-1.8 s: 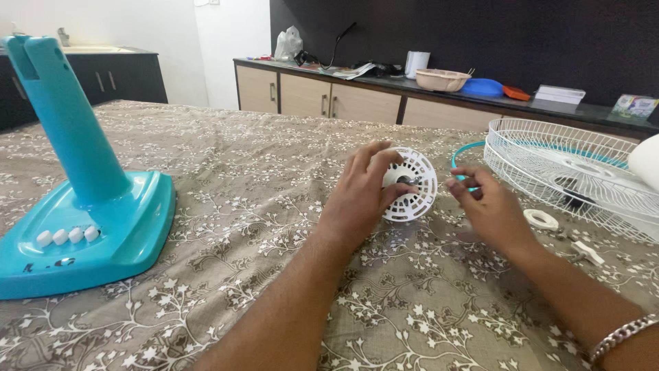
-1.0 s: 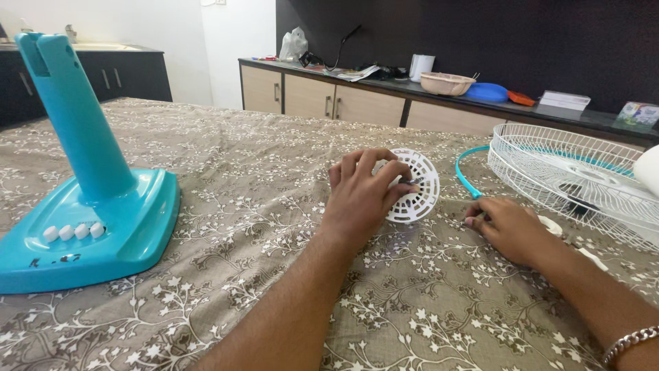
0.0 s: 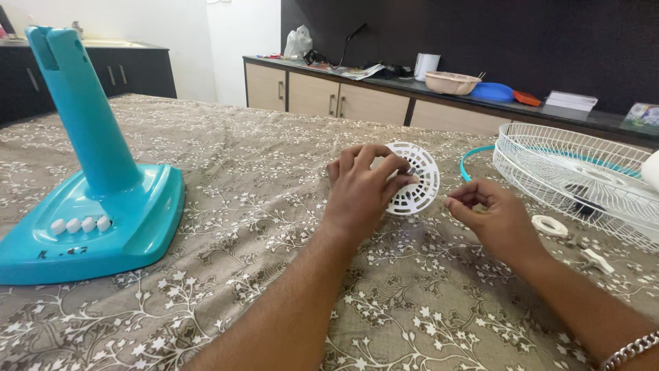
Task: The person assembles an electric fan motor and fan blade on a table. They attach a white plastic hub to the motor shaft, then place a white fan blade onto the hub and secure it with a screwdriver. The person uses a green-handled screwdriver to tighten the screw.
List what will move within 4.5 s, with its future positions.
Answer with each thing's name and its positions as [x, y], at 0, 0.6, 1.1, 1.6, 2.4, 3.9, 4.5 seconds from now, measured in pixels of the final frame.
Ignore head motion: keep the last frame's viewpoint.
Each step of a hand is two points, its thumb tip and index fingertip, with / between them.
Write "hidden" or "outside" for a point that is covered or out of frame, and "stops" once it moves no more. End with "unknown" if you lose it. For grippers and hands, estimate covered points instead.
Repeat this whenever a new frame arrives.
small metal screw: [446, 203] [422, 200] [413, 198] [411, 196] [411, 197] hidden hidden
right hand: [449, 204]/[448, 200] [433, 204]/[430, 196] [421, 206]/[419, 204] [420, 199]/[415, 199] [419, 197]/[413, 199] [415, 207]/[422, 199] [415, 200]/[421, 195]

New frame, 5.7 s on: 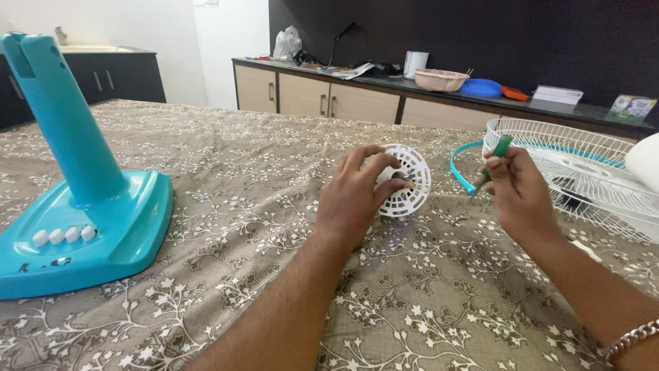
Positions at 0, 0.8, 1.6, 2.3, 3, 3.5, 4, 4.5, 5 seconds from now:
green-handled screwdriver: [492, 165] [435, 192] [434, 191] [424, 190] [411, 189] [417, 193] [414, 192] [417, 197] [422, 193]
left hand: [409, 185]/[394, 170] [406, 182]/[377, 151] [408, 181]/[381, 153] [405, 188]/[401, 177] stops
right hand: [488, 163]/[483, 162] [433, 203]/[437, 184] [434, 200]/[435, 182] [427, 198]/[428, 170] [416, 214]/[415, 191] [417, 211]/[417, 186] [416, 210]/[415, 184] [419, 211]/[420, 188] [428, 206]/[428, 182]

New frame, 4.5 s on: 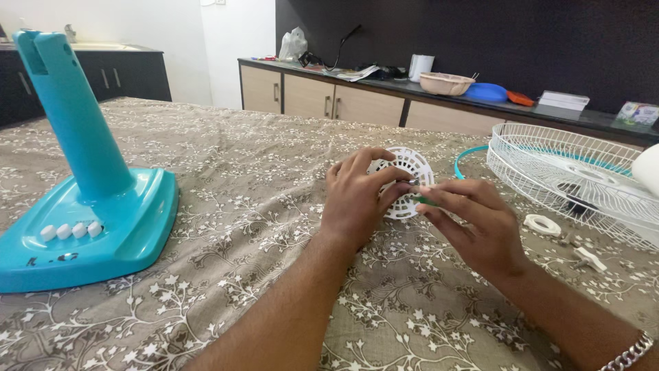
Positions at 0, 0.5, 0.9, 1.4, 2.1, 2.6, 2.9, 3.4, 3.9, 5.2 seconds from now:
green-handled screwdriver: [423, 200] [428, 196] [429, 196] [428, 193] [432, 194] [431, 188] [420, 191] [432, 184] [431, 188] [426, 187]
left hand: [409, 191]/[407, 183] [410, 192]/[406, 182] [411, 192]/[407, 183] [411, 194]/[407, 184] [410, 190]/[405, 180] [410, 186]/[403, 178] [408, 182]/[404, 174] [408, 177]/[402, 169] [411, 177]/[405, 172] [409, 178]/[406, 173]
right hand: [425, 214]/[426, 192] [434, 209]/[434, 185] [429, 209]/[432, 182] [432, 205]/[433, 179] [441, 205]/[440, 177] [438, 199]/[437, 170] [431, 201]/[428, 179] [435, 193]/[438, 170] [436, 200]/[435, 167] [427, 198]/[426, 174]

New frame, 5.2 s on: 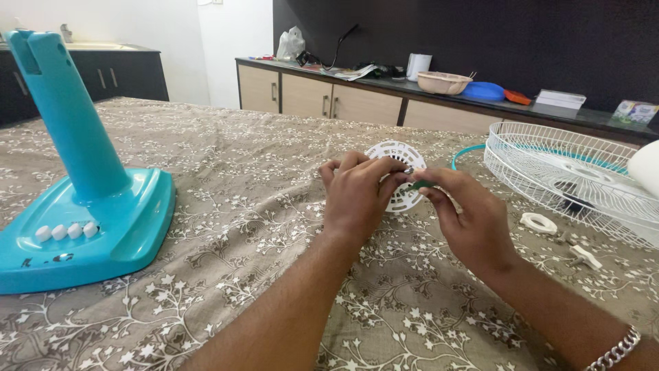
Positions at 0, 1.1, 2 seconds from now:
fan motor with round white slotted cover: [393, 176] [380, 171] [396, 184]
green-handled screwdriver: [421, 184] [429, 172] [453, 176]
left hand: [404, 176]/[401, 171] [384, 159]/[379, 152] [412, 186]/[410, 180]
right hand: [422, 195]/[421, 172] [434, 182]/[447, 165] [457, 176]/[462, 168]

